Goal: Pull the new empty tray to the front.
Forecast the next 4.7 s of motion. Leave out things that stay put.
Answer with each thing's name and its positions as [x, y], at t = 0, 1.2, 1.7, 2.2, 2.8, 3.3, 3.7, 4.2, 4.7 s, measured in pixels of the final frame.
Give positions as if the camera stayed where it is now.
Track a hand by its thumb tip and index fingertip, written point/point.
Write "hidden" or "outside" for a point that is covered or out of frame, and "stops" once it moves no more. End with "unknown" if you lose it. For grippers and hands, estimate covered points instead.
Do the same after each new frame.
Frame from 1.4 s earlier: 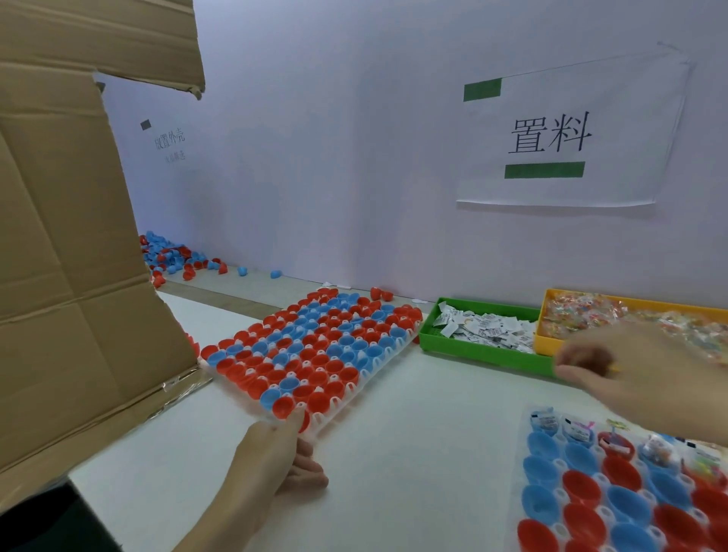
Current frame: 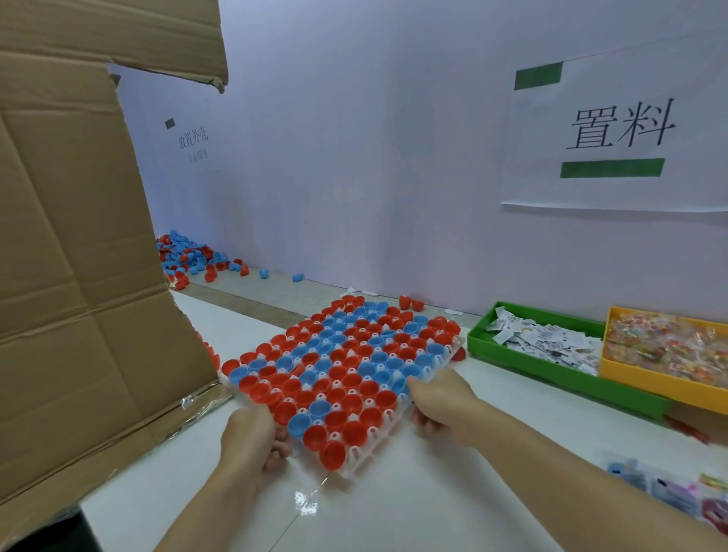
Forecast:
white tray of empty red and blue half-shells: [345, 366] [349, 381] [353, 414] [365, 422] [372, 420] [375, 418] [369, 402] stops
left hand: [266, 414]/[279, 426] [252, 410]/[278, 428] unknown
right hand: [414, 383]/[414, 403] [412, 395]/[404, 406] [448, 448]/[442, 461] [491, 464]/[491, 471] [484, 453]/[495, 466] [483, 453]/[488, 472] [525, 444]/[524, 442] outside outside

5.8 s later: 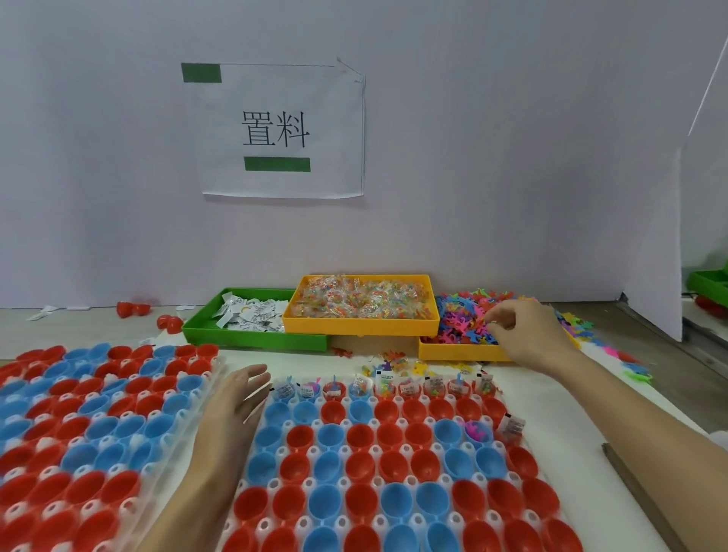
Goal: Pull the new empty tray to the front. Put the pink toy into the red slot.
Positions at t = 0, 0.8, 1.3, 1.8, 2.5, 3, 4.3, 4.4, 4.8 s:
small clear packet of colorful bits: hidden hidden [423, 284] [459, 332] [406, 317] [396, 303] [437, 358] [437, 359] [480, 401]
left hand: [247, 377]/[269, 365] [242, 372]/[267, 366] [242, 370]/[266, 366] [274, 348]/[290, 337] [405, 317]/[406, 316] [395, 301]/[398, 293] [431, 367]/[432, 358] [435, 371]/[437, 354] [401, 322]/[405, 306]
right hand: [489, 324]/[483, 321] [425, 307]/[429, 311] [432, 275]/[432, 277] [466, 322]/[463, 320] [406, 301]/[400, 301] [405, 301]/[399, 298] [441, 352]/[433, 350] [445, 356]/[439, 352] [482, 394]/[474, 400]

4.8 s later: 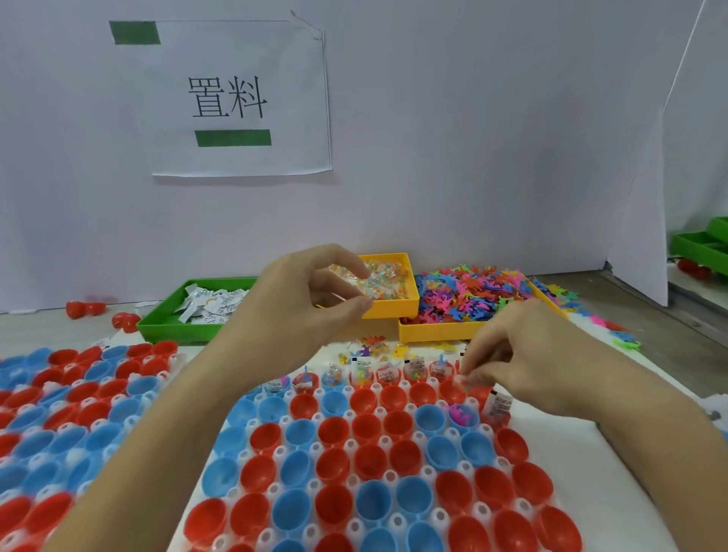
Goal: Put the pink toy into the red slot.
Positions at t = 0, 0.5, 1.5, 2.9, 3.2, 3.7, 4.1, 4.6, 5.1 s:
small clear packet of colorful bits: [464, 382] [462, 405] [461, 414] stops
left hand: [371, 300]/[374, 281] [368, 297]/[371, 279] [365, 293]/[369, 277] [230, 284]/[237, 287] [267, 323]/[271, 328] [223, 324]/[263, 348] [196, 347]/[231, 349] stops
right hand: [466, 375]/[456, 382] [468, 389]/[450, 398] [470, 397]/[450, 407] [406, 276]/[396, 287] [497, 314]/[483, 323] [485, 346]/[455, 342] [478, 347]/[477, 346] [486, 335]/[486, 338] [476, 331]/[481, 332]

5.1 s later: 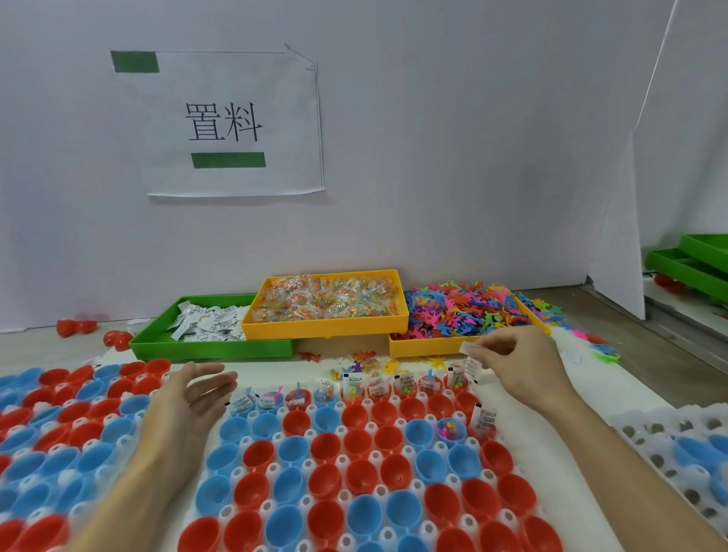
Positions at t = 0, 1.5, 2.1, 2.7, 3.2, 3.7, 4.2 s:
small white printed slip: [470, 348] [451, 420] stops
right hand: [463, 346]/[468, 347] [431, 403]/[431, 409] [444, 401]/[431, 408] [446, 403]/[431, 406] [495, 357]/[487, 347] [470, 374]/[469, 368] [483, 341]/[478, 317]

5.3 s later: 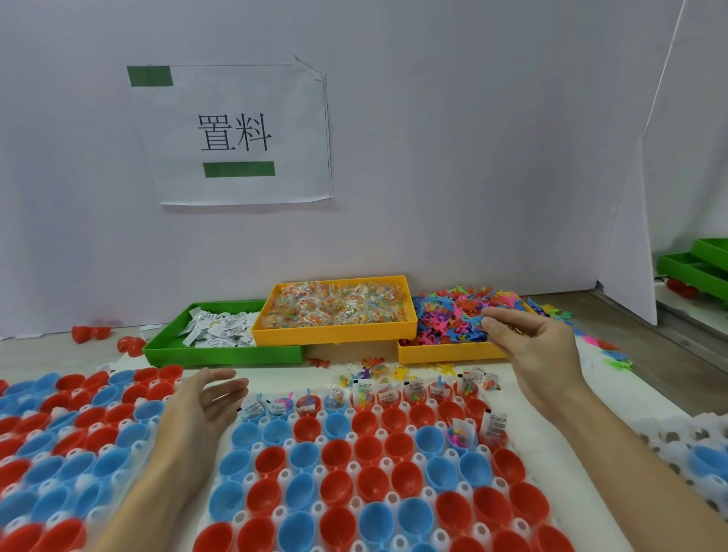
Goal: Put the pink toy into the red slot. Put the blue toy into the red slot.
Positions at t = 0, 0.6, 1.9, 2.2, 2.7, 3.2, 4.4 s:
small blue plastic toy: [478, 322] [434, 417] [429, 440] stops
small clear packet of colorful bits: [490, 381] [490, 381] [490, 381] [490, 380] [490, 358] [447, 389] [430, 434]
right hand: [481, 321]/[484, 306] [427, 399]/[412, 405] [471, 345]/[459, 344] [484, 376]/[486, 364] [483, 343]/[486, 348] [431, 381]/[419, 371] [440, 420]/[414, 435]

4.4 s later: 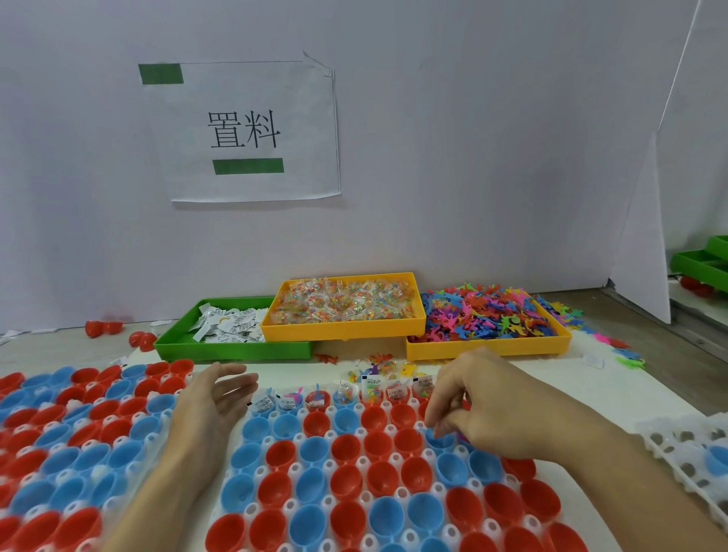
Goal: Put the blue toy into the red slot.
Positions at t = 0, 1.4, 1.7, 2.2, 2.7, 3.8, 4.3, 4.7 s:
small white printed slip: hidden [500, 375] [500, 375] [500, 375] [502, 375] [497, 360] [440, 412] [438, 433]
right hand: [450, 416]/[424, 431] [429, 428]/[418, 432] [433, 428]/[424, 436] [485, 340]/[470, 345] [498, 372]/[493, 370] [502, 351]/[505, 356] [432, 397]/[427, 400] [428, 415]/[423, 423]

